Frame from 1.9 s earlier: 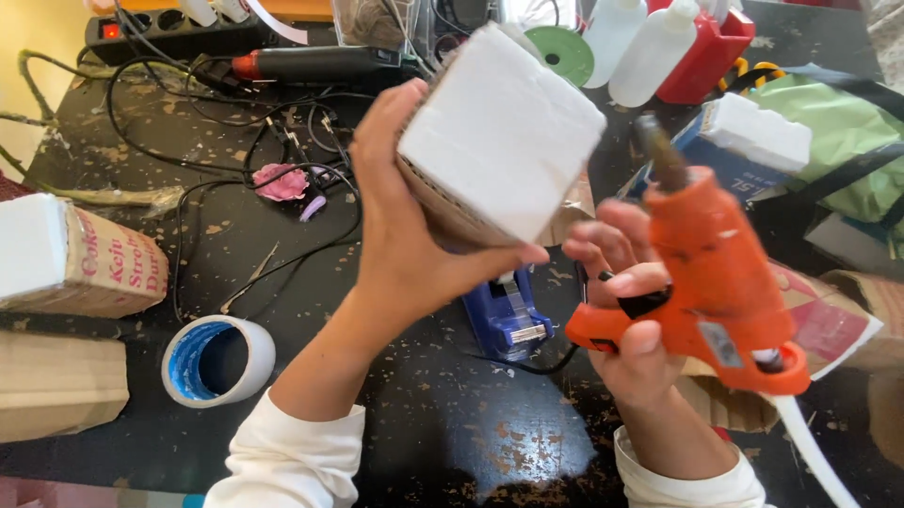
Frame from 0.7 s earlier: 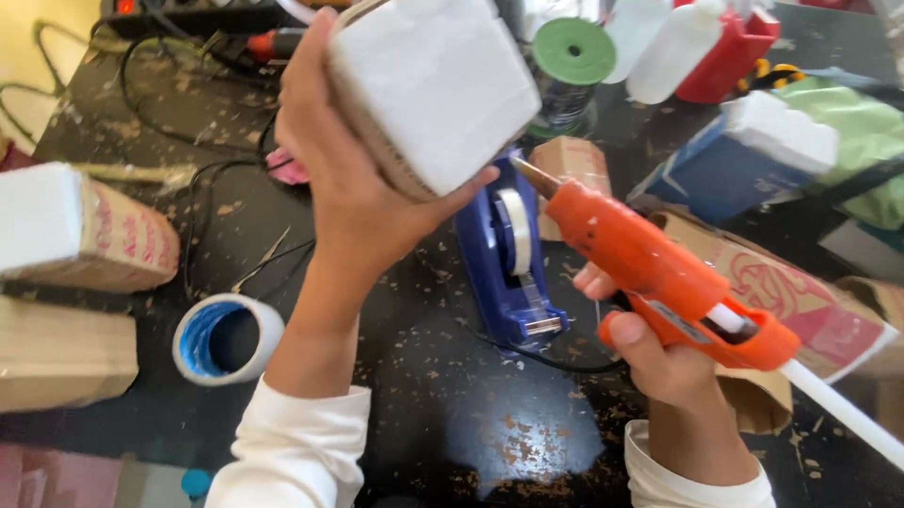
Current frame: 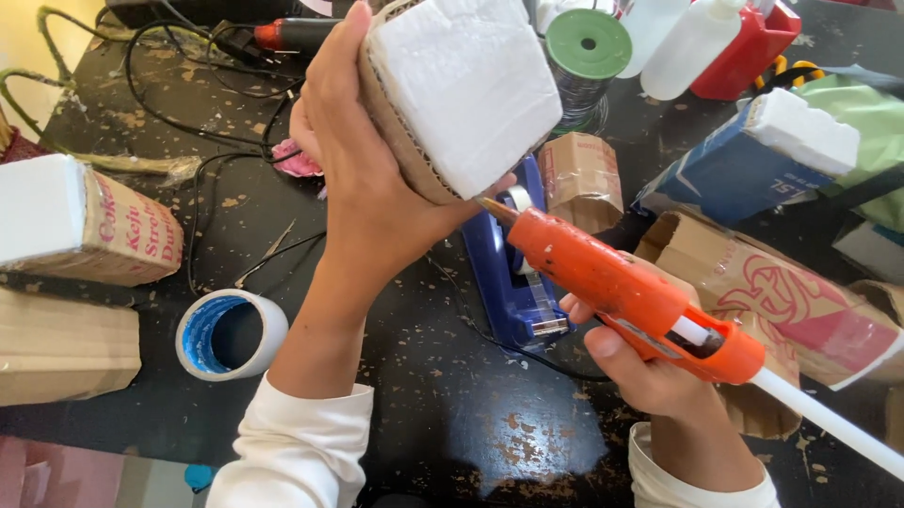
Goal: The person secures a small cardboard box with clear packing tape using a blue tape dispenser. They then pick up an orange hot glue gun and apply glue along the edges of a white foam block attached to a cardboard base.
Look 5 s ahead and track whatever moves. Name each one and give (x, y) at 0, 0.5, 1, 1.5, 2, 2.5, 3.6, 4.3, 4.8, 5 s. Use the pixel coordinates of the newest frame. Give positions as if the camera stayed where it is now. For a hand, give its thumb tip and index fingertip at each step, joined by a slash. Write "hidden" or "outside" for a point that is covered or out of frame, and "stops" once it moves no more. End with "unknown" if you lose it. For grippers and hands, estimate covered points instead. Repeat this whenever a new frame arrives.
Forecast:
cardboard box with white foam top: (458, 96) (461, 99) (460, 102) (461, 103) (460, 102) (455, 104) (461, 113) (471, 113) (465, 111) (463, 109)
orange hot glue gun: (621, 294) (626, 292) (630, 287) (632, 294) (629, 295) (633, 292) (634, 289) (630, 298) (639, 292) (640, 291)
left hand: (516, 164)/(353, 27) (517, 165)/(357, 34) (514, 165)/(361, 37) (512, 164)/(361, 37) (512, 165)/(358, 34) (513, 176)/(352, 35) (519, 182)/(364, 44) (526, 184)/(380, 46) (518, 177)/(370, 43) (512, 178)/(369, 44)
right hand: (598, 330)/(574, 307) (599, 329)/(582, 320) (595, 324)/(589, 322) (597, 329)/(603, 331) (594, 332)/(606, 330) (592, 323)/(581, 296) (593, 306)/(591, 304) (587, 317)/(589, 308) (595, 312)/(607, 313) (596, 309)/(607, 312)

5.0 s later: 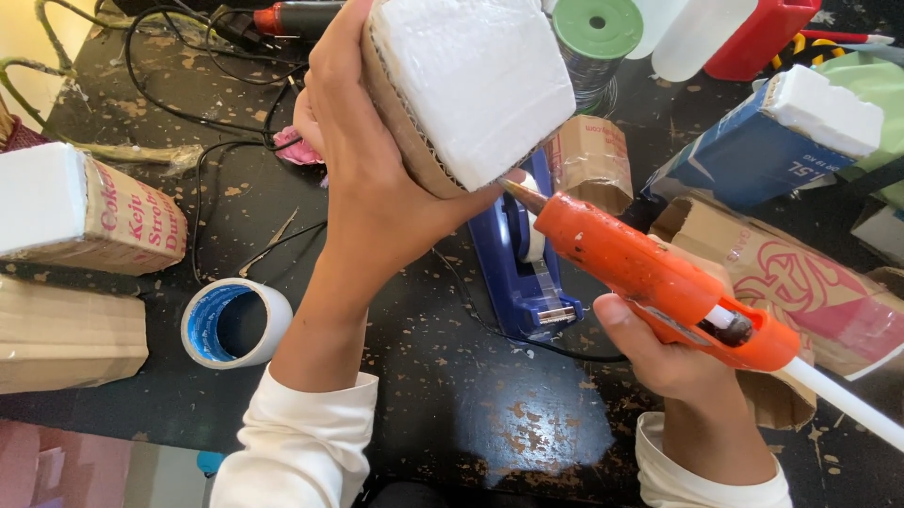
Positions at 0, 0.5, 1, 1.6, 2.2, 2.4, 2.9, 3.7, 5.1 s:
cardboard box with white foam top: (466, 87) (464, 87) (461, 88) (449, 77) (421, 52) (432, 56) (447, 60) (431, 82) (449, 99)
orange hot glue gun: (651, 278) (653, 276) (657, 274) (649, 255) (789, 226) (832, 235) (751, 188) (720, 295) (693, 272)
left hand: (517, 161)/(365, 16) (517, 158)/(359, 13) (520, 159)/(357, 13) (516, 159)/outside (487, 161)/outside (490, 165)/outside (498, 161)/outside (498, 173)/outside (515, 174)/(311, 12)
right hand: (604, 297)/(616, 300) (606, 295)/(626, 308) (609, 291)/(626, 300) (607, 284)/(608, 234) (733, 281)/(687, 230) (780, 301)/(702, 230) (657, 276)/(651, 213) (670, 328)/(647, 297) (647, 299)/(640, 293)

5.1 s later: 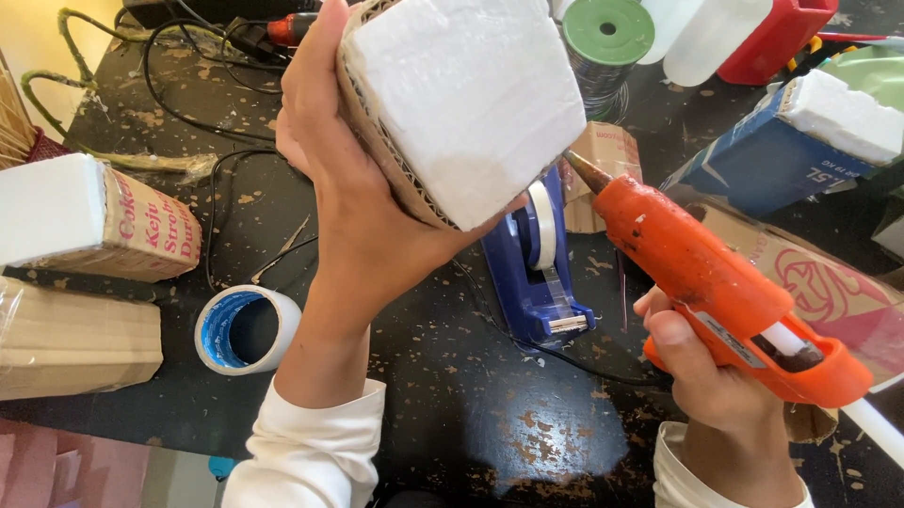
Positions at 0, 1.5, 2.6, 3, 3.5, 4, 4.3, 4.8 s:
cardboard box with white foam top: (460, 110) (462, 107) (464, 107) (464, 106) (465, 102) (468, 95) (472, 92) (475, 91)
orange hot glue gun: (709, 282) (696, 284) (695, 289) (695, 293) (685, 292) (687, 296) (680, 298) (677, 296)
left hand: (527, 184)/(325, 28) (526, 179)/(333, 23) (530, 179)/(331, 22) (527, 180)/(332, 20) (528, 177)/(341, 21) (528, 182)/(341, 18) (534, 182)/(350, 18) (535, 180)/(355, 23)
right hand: (662, 309)/(654, 303) (652, 311)/(659, 331) (650, 315)/(672, 329) (648, 316)/(667, 328) (641, 327)/(626, 297) (649, 334)/(633, 307) (644, 332)/(629, 319) (641, 327)/(636, 318)

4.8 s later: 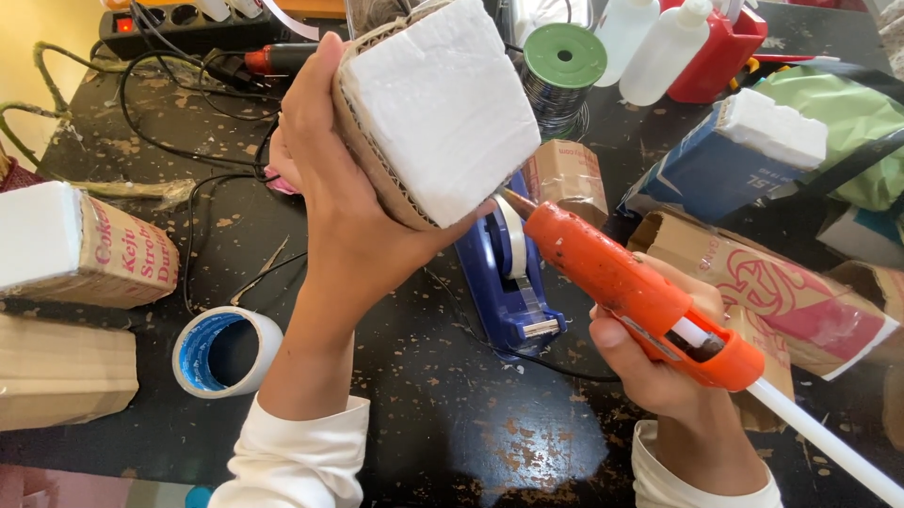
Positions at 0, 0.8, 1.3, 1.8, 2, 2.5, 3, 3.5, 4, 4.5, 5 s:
orange hot glue gun: (629, 291) (628, 297) (626, 301) (625, 305) (625, 305) (649, 299) (652, 294) (648, 301) (638, 311) (631, 318) (628, 324)
left hand: (496, 191)/(325, 55) (497, 190)/(324, 54) (498, 191)/(324, 56) (496, 188)/(327, 57) (496, 190)/(324, 59) (496, 202)/(318, 52) (495, 203)/(315, 51) (496, 202)/(318, 53) (504, 208)/(327, 55) (505, 204)/(335, 60) (499, 202)/(336, 56)
right hand: (598, 320)/(596, 314) (595, 328)/(604, 321) (589, 330)/(611, 333) (587, 335)/(615, 337) (588, 335)/(615, 336) (616, 330)/(600, 316) (611, 319)/(618, 323) (610, 327)/(617, 326) (601, 337)/(607, 332) (592, 345)/(608, 342) (592, 352)/(620, 354)

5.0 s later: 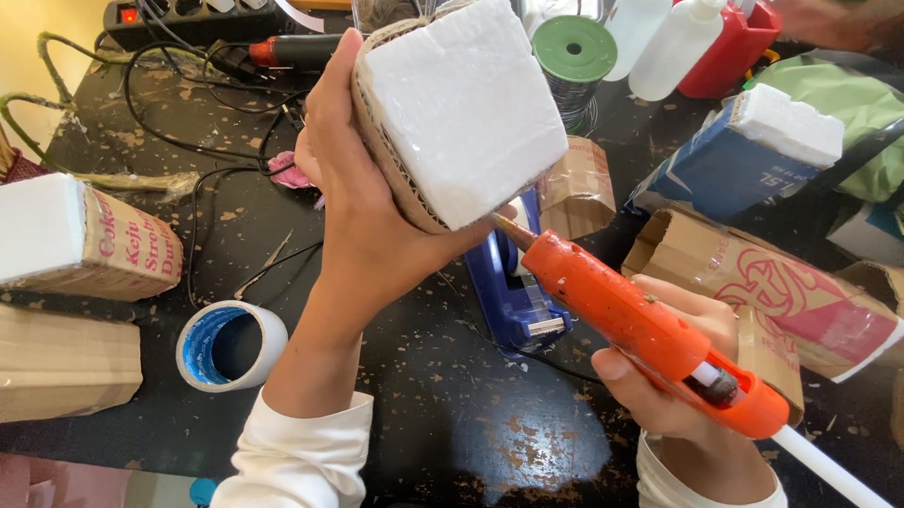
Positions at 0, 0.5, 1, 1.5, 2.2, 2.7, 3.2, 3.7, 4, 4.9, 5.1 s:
cardboard box with white foam top: (459, 116) (459, 115) (465, 120) (468, 121) (461, 120) (459, 122) (438, 176) (444, 194) (442, 197) (431, 192) (432, 191)
orange hot glue gun: (638, 325) (630, 327) (627, 324) (626, 326) (635, 327) (654, 314) (727, 285) (702, 286) (703, 291) (690, 304) (689, 308)
left hand: (507, 198)/(342, 46) (510, 198)/(347, 45) (517, 203)/(361, 52) (521, 206)/(366, 55) (507, 208)/(354, 48) (501, 216)/(355, 42) (402, 289)/(412, 80) (403, 306)/(418, 89) (401, 309)/(416, 92) (401, 287)/(426, 94) (404, 284)/(428, 95)
right hand: (600, 352)/(629, 355) (596, 358)/(596, 341) (594, 351)/(595, 347) (590, 353)/(600, 351) (597, 348)/(631, 356) (611, 341)/(636, 343) (696, 329)/(657, 297) (674, 326)/(653, 314) (676, 329)/(653, 314) (655, 335)/(650, 337) (652, 341)/(649, 347)

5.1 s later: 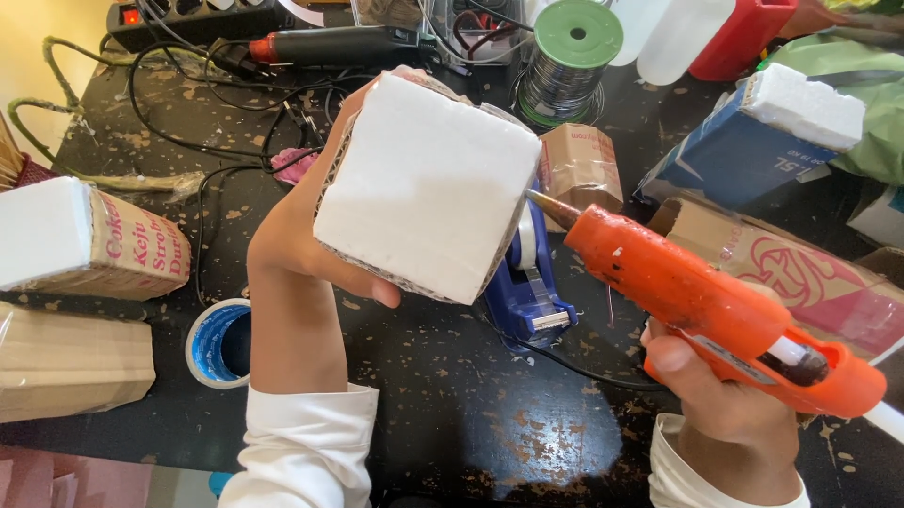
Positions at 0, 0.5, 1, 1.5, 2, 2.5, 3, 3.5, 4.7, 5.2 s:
cardboard box with white foam top: (427, 188) (430, 181) (433, 179) (435, 180) (439, 181) (435, 174) (435, 161) (433, 159) (435, 165) (439, 169)
orange hot glue gun: (699, 303) (736, 305) (681, 316) (673, 319) (676, 328) (670, 343) (665, 324) (657, 333) (677, 319) (678, 313)
left hand: (401, 284)/(420, 88) (394, 296)/(417, 86) (408, 293)/(397, 76) (408, 289)/(407, 77) (406, 290)/(414, 80) (402, 283)/(408, 78) (410, 271)/(405, 70) (411, 269)/(406, 69) (407, 276)/(409, 73) (410, 279)/(413, 78)
right hand: (659, 339)/(657, 344) (699, 350)/(675, 328) (648, 353)/(642, 337) (637, 359)/(639, 345) (638, 372)/(660, 368) (630, 383)/(684, 383) (624, 359)/(633, 358) (614, 366)/(681, 380) (639, 367)/(637, 318) (639, 348)/(648, 341)

